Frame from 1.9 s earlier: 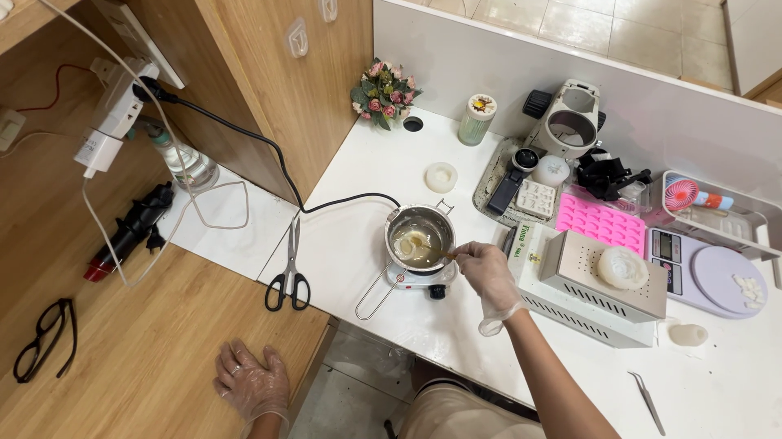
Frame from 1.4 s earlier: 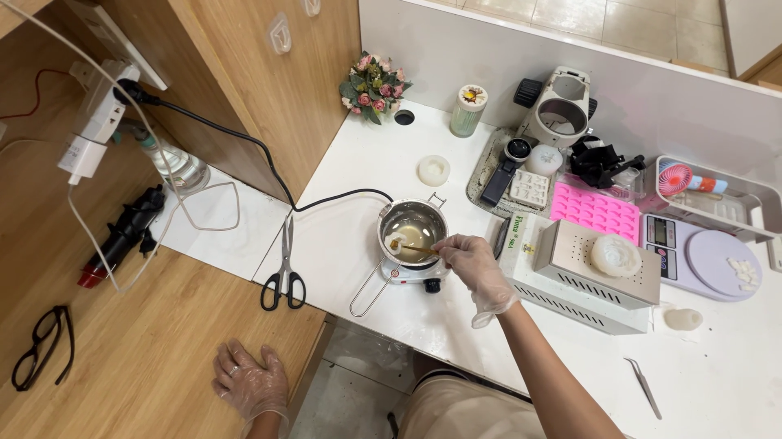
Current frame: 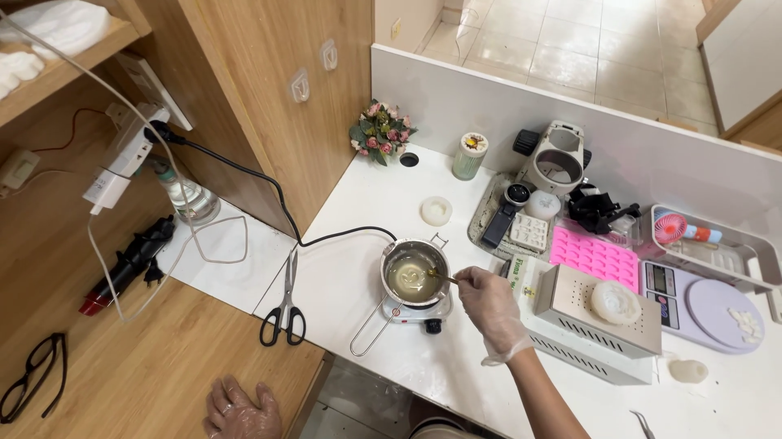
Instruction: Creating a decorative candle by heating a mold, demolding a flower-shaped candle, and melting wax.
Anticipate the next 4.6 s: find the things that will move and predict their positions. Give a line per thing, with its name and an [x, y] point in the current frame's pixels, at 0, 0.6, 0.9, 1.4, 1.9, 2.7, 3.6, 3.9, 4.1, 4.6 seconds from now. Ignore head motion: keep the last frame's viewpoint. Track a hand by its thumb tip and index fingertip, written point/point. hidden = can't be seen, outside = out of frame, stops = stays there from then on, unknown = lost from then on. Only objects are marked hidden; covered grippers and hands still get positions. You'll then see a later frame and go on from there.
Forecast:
thin gold stirring spoon: [445, 278] [423, 286] [414, 290] [414, 296] [420, 292] [439, 293] [431, 293] [438, 290] stops
left hand: [264, 387]/[227, 379] [266, 390]/[229, 380] [265, 390]/[229, 380] [265, 388]/[228, 378] [262, 389]/[228, 378] [264, 388]/[227, 379] [265, 389]/[229, 379] [265, 388]/[230, 379] [265, 389]/[229, 380] [276, 372]/[249, 363]
right hand: [461, 282]/[456, 281] [440, 290]/[435, 285] [428, 299]/[424, 297] [432, 303]/[425, 300] [446, 295]/[440, 291] [456, 293]/[454, 292] [444, 296]/[441, 293] [449, 292]/[447, 291] stops

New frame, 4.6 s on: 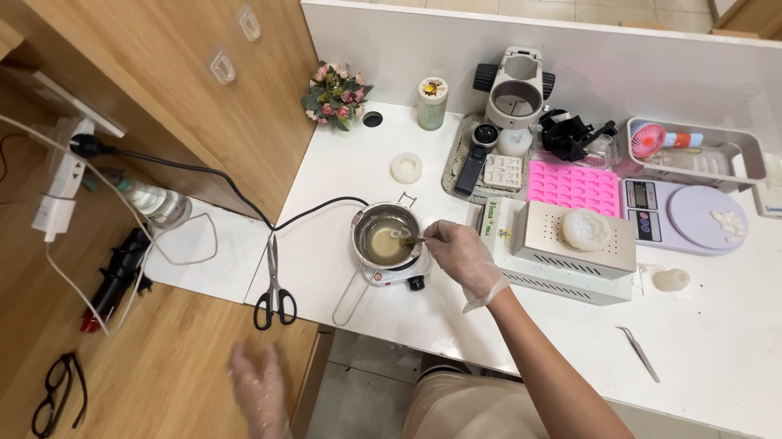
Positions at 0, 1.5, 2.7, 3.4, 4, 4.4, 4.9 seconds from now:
small steel melting pot with wire handle: [387, 237] [525, 191] [571, 184] stops
thin gold stirring spoon: [415, 239] [598, 204] [611, 208] stops
left hand: [271, 344]/[245, 339] [499, 243]/[487, 264] [534, 230]/[507, 246] [533, 224]/[503, 235] [538, 222]/[508, 232] [539, 223]/[516, 228] [537, 223]/[515, 225]
right hand: [428, 240]/[428, 238] [641, 207]/[640, 199] [652, 222]/[648, 215] stops

